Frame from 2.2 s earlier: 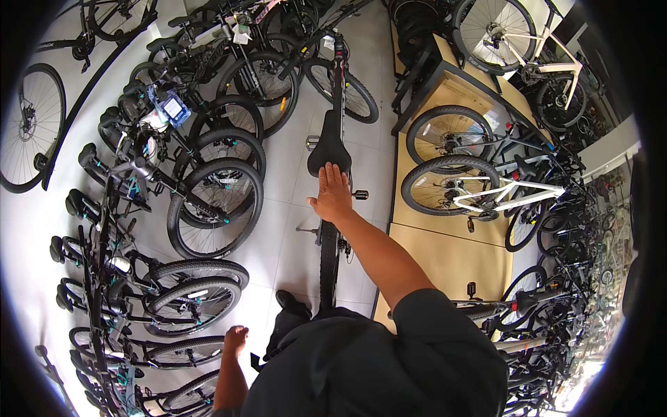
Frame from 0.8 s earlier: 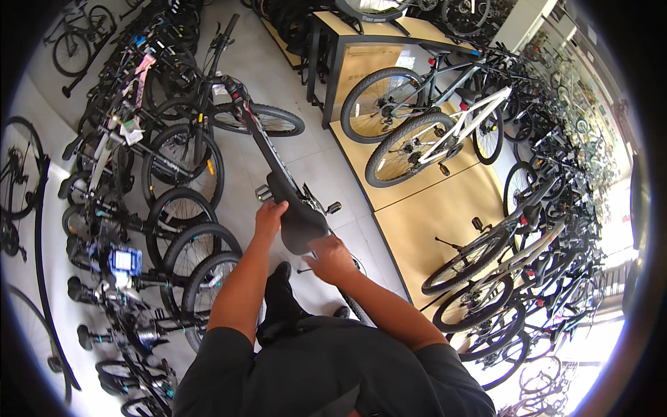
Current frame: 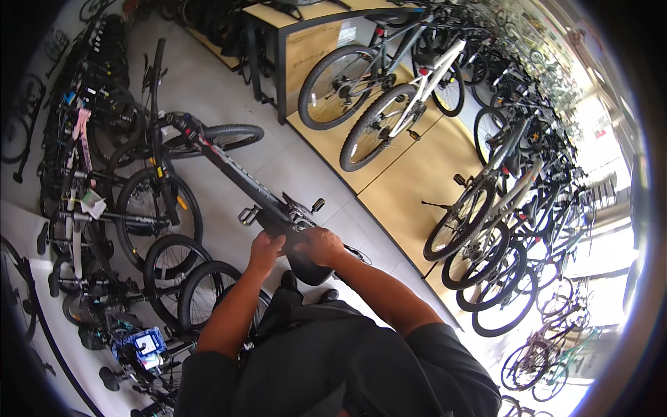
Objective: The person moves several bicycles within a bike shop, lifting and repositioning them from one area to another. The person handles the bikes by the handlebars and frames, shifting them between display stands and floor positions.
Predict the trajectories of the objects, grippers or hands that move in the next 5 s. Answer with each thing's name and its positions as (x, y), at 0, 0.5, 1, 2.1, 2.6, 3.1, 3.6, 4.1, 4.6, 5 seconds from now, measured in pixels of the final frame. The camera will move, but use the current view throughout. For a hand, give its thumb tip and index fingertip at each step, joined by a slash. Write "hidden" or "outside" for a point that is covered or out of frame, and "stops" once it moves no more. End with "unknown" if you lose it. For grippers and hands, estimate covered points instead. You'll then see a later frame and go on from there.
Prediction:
dark grey mountain bike with red accents: (266, 203) (268, 201) (266, 202) (362, 241) (389, 254) (392, 255) (398, 267) (397, 286) (405, 306) (403, 322)
left hand: (283, 236)/(281, 231) (175, 226)/(159, 224) (171, 201)/(154, 199) (203, 196)/(194, 161) (248, 228)/(236, 187) (277, 258)/(262, 218) (300, 290)/(283, 282) (311, 327)/(294, 324) (303, 326)/(296, 319) (321, 281)/(322, 272)
right hand: (296, 248)/(305, 235) (310, 267)/(311, 269) (324, 262)/(321, 277) (442, 298)/(439, 296) (458, 314)/(457, 314) (446, 289)/(447, 300) (450, 299)/(452, 311) (415, 316)/(415, 301) (409, 331)/(412, 332) (404, 347)/(407, 345)

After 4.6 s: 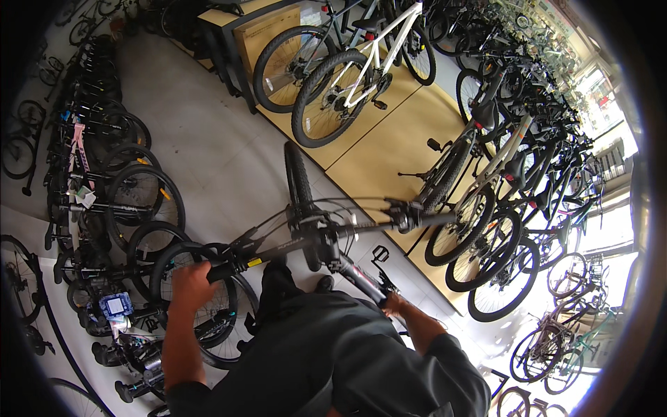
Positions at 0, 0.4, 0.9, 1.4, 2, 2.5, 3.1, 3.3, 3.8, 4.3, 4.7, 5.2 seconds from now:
dark grey mountain bike with red accents: (363, 281) (363, 299) (368, 285) (362, 256) (367, 227) (378, 183) (397, 145) (399, 136) (397, 144) (398, 128) (405, 101) (408, 101)
left hand: (217, 283)/(208, 274) (222, 235)/(219, 225) (258, 152)/(261, 142) (284, 100)/(289, 92) (296, 76)/(299, 66) (327, 52)/(328, 46) (358, 37)/(361, 34) (364, 34)/(366, 32) (370, 23)/(373, 23) (387, 18)/(391, 19) (396, 14)/(400, 12) (389, 19)/(403, 3)
right hand: (378, 312)/(383, 314) (375, 330)/(380, 328) (371, 315)/(378, 315) (361, 300)/(369, 304) (356, 277)/(363, 283) (358, 242)/(361, 249) (387, 218)/(396, 227) (407, 225)/(416, 234) (394, 301)/(382, 302) (380, 298)/(376, 282) (370, 246)/(369, 236) (378, 231)/(372, 223)

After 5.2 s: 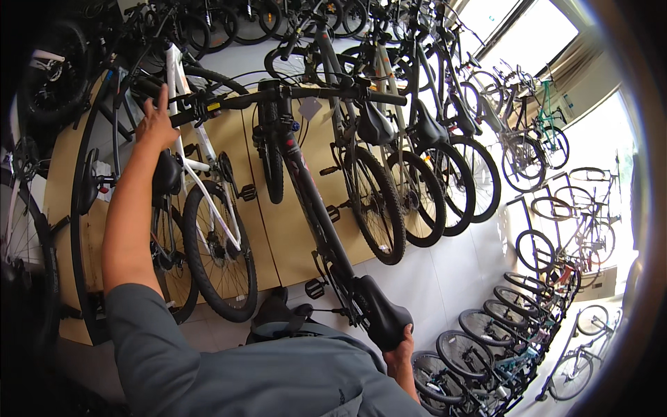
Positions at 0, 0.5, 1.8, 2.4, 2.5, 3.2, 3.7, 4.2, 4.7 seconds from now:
dark grey mountain bike with red accents: (326, 235) (328, 219) (292, 134) (290, 129) (289, 125) (286, 111) (282, 100) (275, 90) (268, 98)
left hand: (170, 130)/(162, 87) (171, 100)/(175, 84) (168, 67)/(165, 48) (177, 74)/(173, 69) (178, 76)/(173, 71) (255, 33)/(257, 40) (249, 31)/(254, 36) (235, 22)/(242, 29) (228, 31)/(235, 37)
right hand: (411, 324)/(395, 317) (409, 318)/(391, 313) (370, 264)/(354, 264) (373, 239)/(355, 242) (372, 236)/(356, 241) (366, 242)/(352, 244) (354, 248)/(342, 250) (332, 226)/(319, 229) (334, 229)/(322, 233)

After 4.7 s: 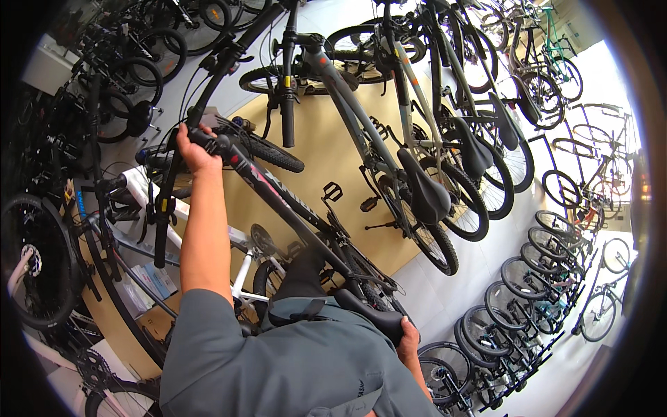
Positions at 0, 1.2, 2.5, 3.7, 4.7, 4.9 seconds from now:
dark grey mountain bike with red accents: (300, 224) (295, 205) (307, 232) (317, 236) (307, 227) (304, 232)
left hand: (180, 124)/(195, 124) (173, 99)/(191, 99) (324, 276)/(324, 281) (340, 296)/(309, 285) (336, 298)/(309, 284) (332, 303)/(306, 289)
right hand: (406, 316)/(396, 319) (391, 303)/(383, 308) (373, 324)/(383, 311) (390, 329)/(398, 309) (373, 323)/(381, 312) (371, 327)/(378, 317)

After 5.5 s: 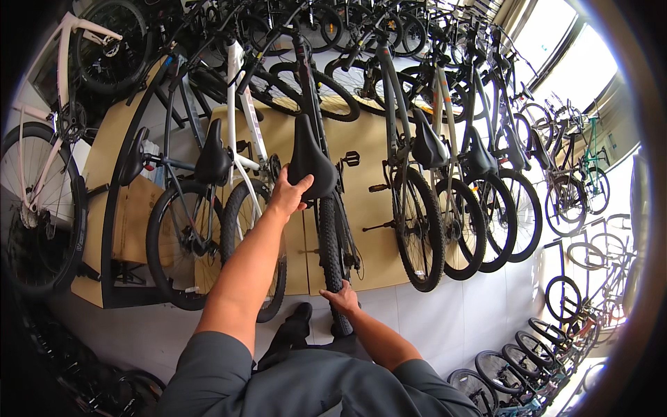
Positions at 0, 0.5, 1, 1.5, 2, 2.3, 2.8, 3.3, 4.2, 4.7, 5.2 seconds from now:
left hand: (312, 176)/(294, 165) (319, 152)/(294, 155) (322, 156)/(297, 158) (319, 147)/(295, 151) (301, 142)/(287, 145) (302, 240)/(295, 250) (334, 277)/(319, 266) (317, 194)/(312, 159) (306, 175)/(309, 142) (322, 178)/(306, 143) (322, 155)/(294, 145)
right hand: (321, 290)/(343, 283) (320, 293)/(333, 284) (316, 301)/(330, 293) (318, 287)/(334, 279) (346, 307)/(363, 296) (382, 343)/(392, 343) (365, 355)/(370, 356) (336, 321)/(353, 309) (330, 280)/(343, 277) (330, 283)/(346, 278) (326, 290)/(338, 282)

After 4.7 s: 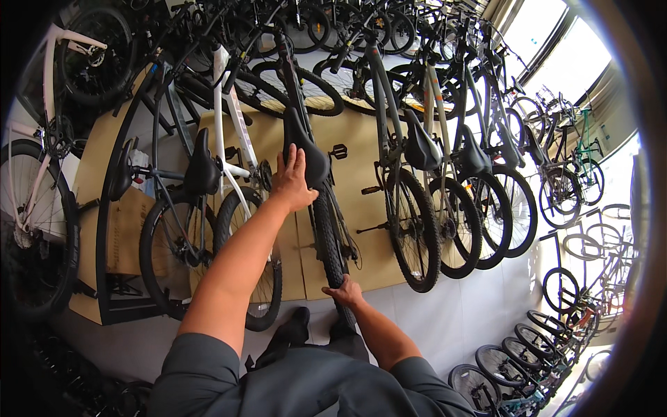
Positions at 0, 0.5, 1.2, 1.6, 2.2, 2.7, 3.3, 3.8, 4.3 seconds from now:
left hand: (314, 186)/(296, 149) (313, 163)/(284, 152) (319, 162)/(288, 151) (315, 156)/(283, 146) (273, 188)/(260, 183) (248, 288)/(231, 287) (242, 288)/(220, 284) (291, 310)/(267, 291) (324, 273)/(294, 257)
right hand: (326, 289)/(342, 283) (323, 297)/(335, 287) (325, 291)/(337, 287) (324, 285)/(336, 278) (347, 309)/(366, 293) (375, 337)/(390, 331) (368, 344)/(376, 343) (390, 337)/(393, 338) (408, 343)/(411, 345)

